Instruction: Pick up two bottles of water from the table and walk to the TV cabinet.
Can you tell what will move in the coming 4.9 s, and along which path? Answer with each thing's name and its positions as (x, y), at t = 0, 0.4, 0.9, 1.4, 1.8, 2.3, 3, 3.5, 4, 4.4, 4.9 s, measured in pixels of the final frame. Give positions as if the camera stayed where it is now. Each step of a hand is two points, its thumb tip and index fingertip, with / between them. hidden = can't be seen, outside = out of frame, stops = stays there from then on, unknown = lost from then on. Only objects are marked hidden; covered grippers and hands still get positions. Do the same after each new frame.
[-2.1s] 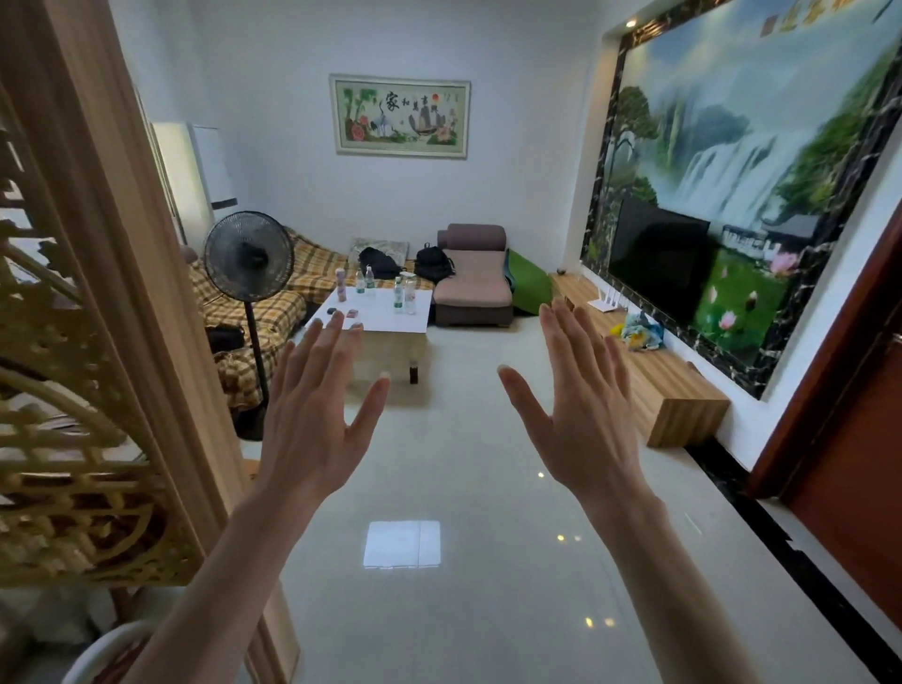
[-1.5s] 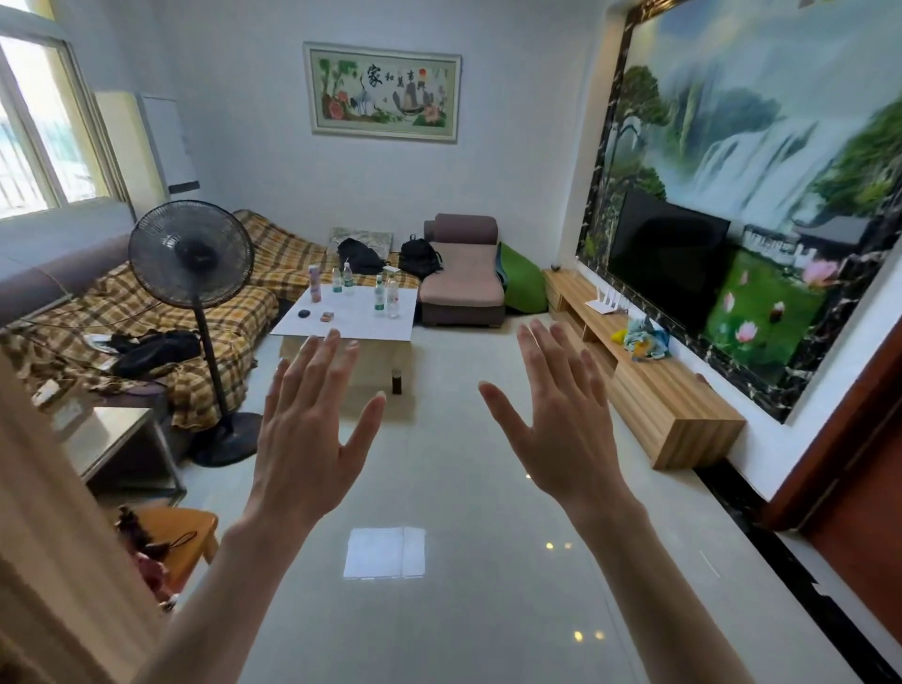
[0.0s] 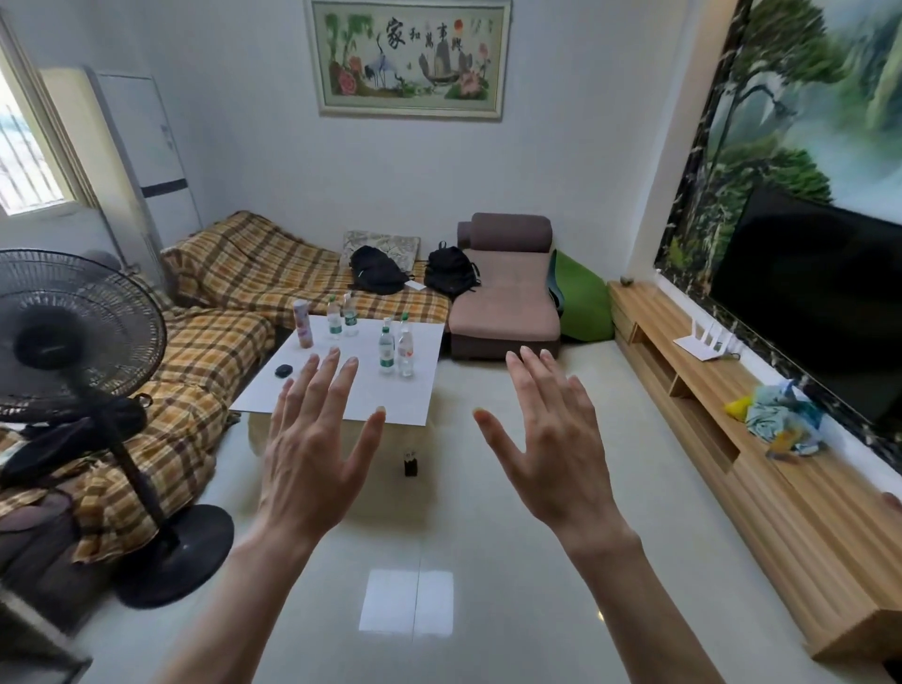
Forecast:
green-capped water bottle: (386, 354) (386, 354) (386, 354) (386, 354) (386, 354) (386, 354) (386, 354) (390, 352) (396, 337) (431, 310) (498, 287)
white-capped water bottle with red label: (406, 357) (406, 357) (406, 357) (406, 357) (406, 357) (406, 357) (406, 357) (404, 356) (426, 332) (469, 303) (531, 283)
left hand: (377, 413)/(349, 358) (378, 323)/(359, 292) (372, 274)/(359, 253) (382, 262)/(371, 247) (383, 261)/(376, 251) (377, 270)/(375, 267) (387, 324)/(388, 320) (384, 330)/(387, 329) (392, 314)/(392, 312) (432, 285)/(431, 283) (501, 257)/(497, 256)
right hand: (484, 408)/(515, 354) (447, 310)/(469, 279) (418, 264)/(434, 245) (417, 253)/(428, 240) (413, 255)/(422, 246) (399, 269)/(408, 264) (400, 324)/(402, 321) (404, 331)/(405, 331) (423, 306)/(428, 306) (466, 273)/(473, 275) (528, 248)/(537, 251)

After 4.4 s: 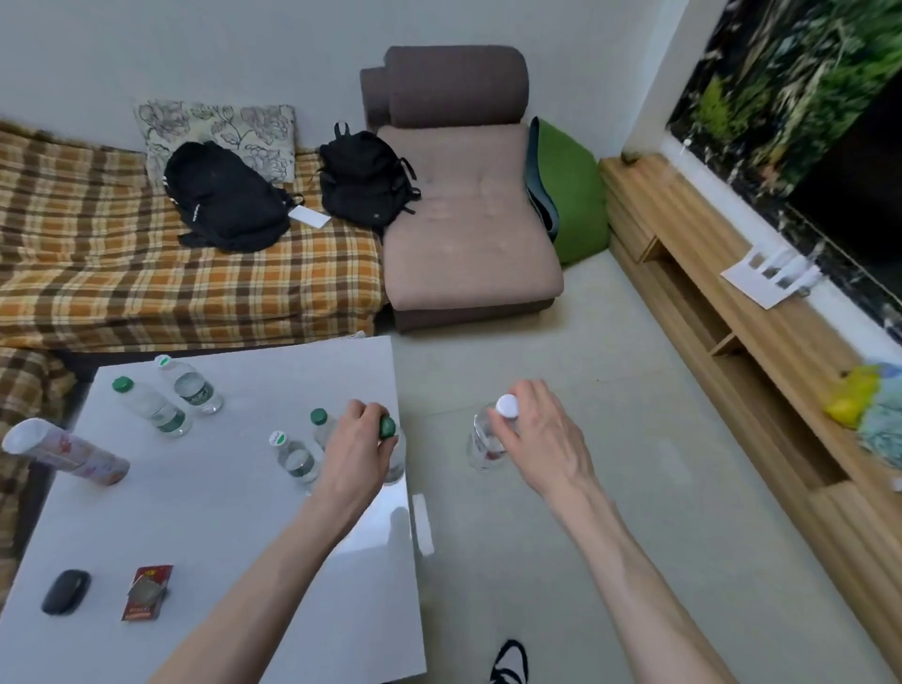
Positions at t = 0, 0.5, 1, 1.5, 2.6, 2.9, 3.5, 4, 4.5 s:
green-capped water bottle: (392, 451) (583, 400) (656, 296) (678, 190) (734, 105) (735, 94) (741, 86) (738, 112) (718, 153)
white-capped water bottle with red label: (490, 434) (688, 400) (739, 320) (731, 219) (782, 112) (776, 109) (770, 93) (757, 123) (735, 166)
left hand: (390, 435)/(385, 422) (609, 360)/(589, 345) (691, 253)/(680, 243) (705, 154)/(699, 143) (752, 79)/(748, 73) (753, 70)/(749, 66) (755, 69)/(756, 66) (747, 99)/(750, 97) (722, 144)/(726, 141)
right hand: (496, 408)/(515, 407) (722, 351)/(746, 352) (766, 258)/(796, 269) (755, 173)/(781, 180) (799, 80)/(812, 80) (789, 79)/(802, 79) (782, 71)/(791, 71) (763, 109)/(773, 107) (741, 152)/(748, 156)

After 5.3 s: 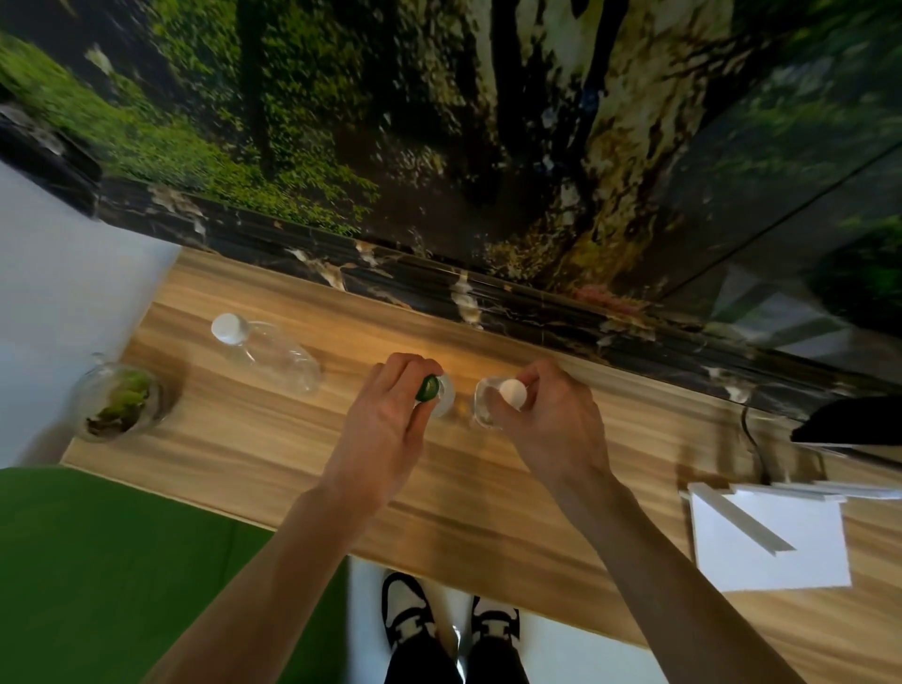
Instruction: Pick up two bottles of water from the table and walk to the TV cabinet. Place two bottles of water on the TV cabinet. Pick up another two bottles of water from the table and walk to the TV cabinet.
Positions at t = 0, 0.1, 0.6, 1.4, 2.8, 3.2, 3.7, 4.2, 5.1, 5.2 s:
left hand: (430, 403)/(439, 376) (432, 402)/(443, 375) (440, 398)/(456, 354) unknown

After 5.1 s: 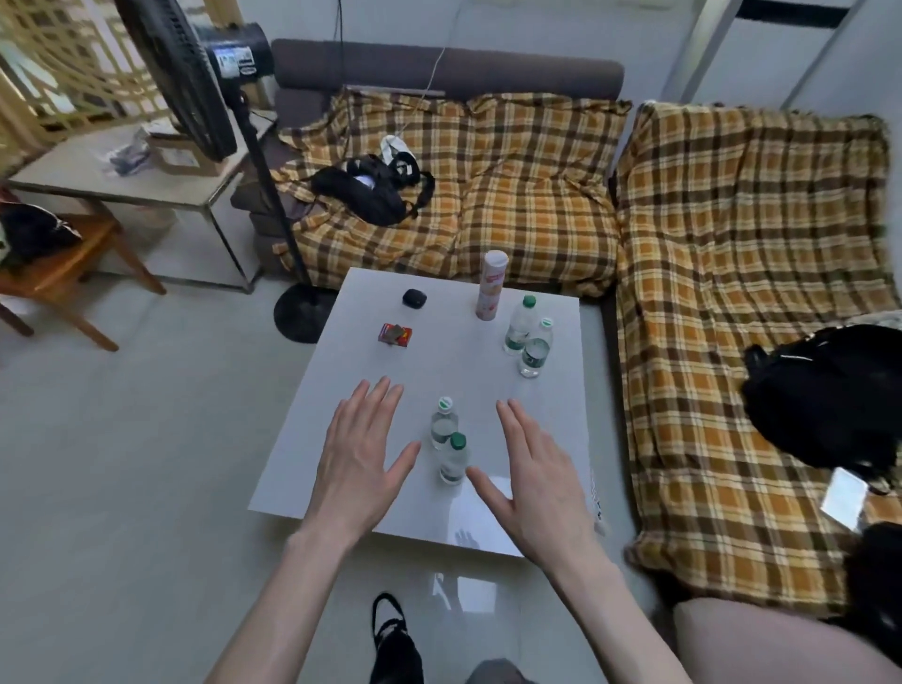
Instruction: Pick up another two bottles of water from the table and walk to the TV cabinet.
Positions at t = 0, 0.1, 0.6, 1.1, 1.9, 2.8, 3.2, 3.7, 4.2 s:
water bottle with white-and-green cap: (444, 423) (444, 423) (444, 423) (451, 421) (475, 384) outside outside hidden hidden
green-capped water bottle: (454, 460) (454, 460) (454, 460) (453, 456) (523, 413) outside hidden hidden hidden
left hand: (410, 439)/(395, 385) (405, 423)/(398, 375) (431, 396)/(433, 367) (443, 415)/(451, 404) (478, 376)/(479, 364) outside unknown
right hand: (474, 463)/(507, 401) (461, 445)/(491, 390) (451, 431)/(464, 401) (453, 433)/(460, 425) (534, 397)/(549, 406) outside unknown

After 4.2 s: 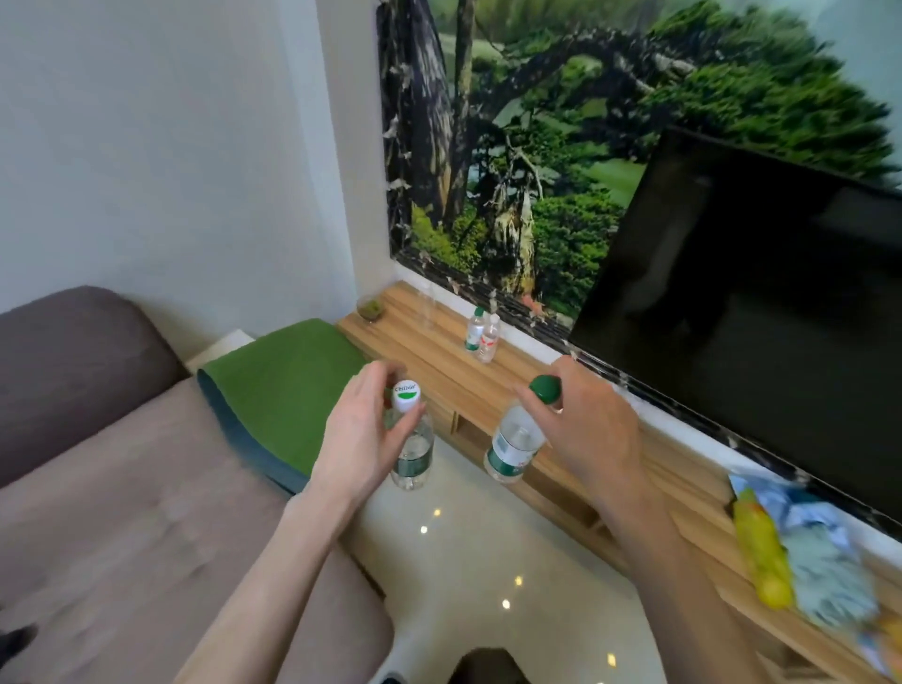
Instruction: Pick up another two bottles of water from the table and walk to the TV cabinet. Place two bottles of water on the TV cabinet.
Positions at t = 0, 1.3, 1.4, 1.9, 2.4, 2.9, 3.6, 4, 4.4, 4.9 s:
water bottle with white-and-green cap: (410, 440) (512, 284) (511, 286) (515, 300) (509, 328) (508, 334) stops
green-capped water bottle: (519, 433) (550, 289) (546, 293) (534, 310) (523, 339) (520, 345) stops
left hand: (422, 408)/(404, 383) (514, 279)/(510, 266) (513, 280)/(511, 268) (514, 296)/(520, 288) (509, 326)/(516, 319) (508, 330)/(514, 323) (506, 332)/(512, 324) (506, 305)/(511, 293) (514, 233)/(515, 214) (528, 192)/(535, 169)
right hand: (518, 388)/(546, 397) (549, 267)/(563, 266) (547, 271)/(559, 272) (533, 297)/(544, 295) (523, 326)/(531, 326) (520, 331)/(529, 330) (517, 335)/(528, 333) (523, 302)/(543, 295) (538, 235)/(563, 217) (562, 190)/(593, 171)

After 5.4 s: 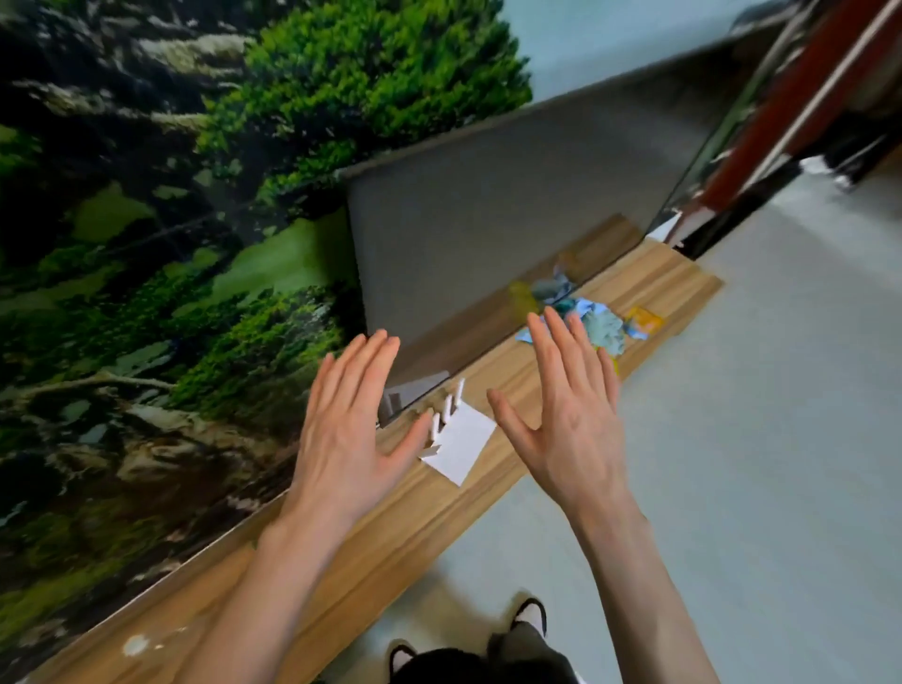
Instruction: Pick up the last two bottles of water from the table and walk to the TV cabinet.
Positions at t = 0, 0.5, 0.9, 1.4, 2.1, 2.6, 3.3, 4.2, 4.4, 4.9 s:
left hand: (423, 407)/(389, 337) (728, 397)/(717, 321) outside outside outside outside unknown
right hand: (501, 385)/(543, 318) (800, 426)/(880, 379) outside outside outside unknown

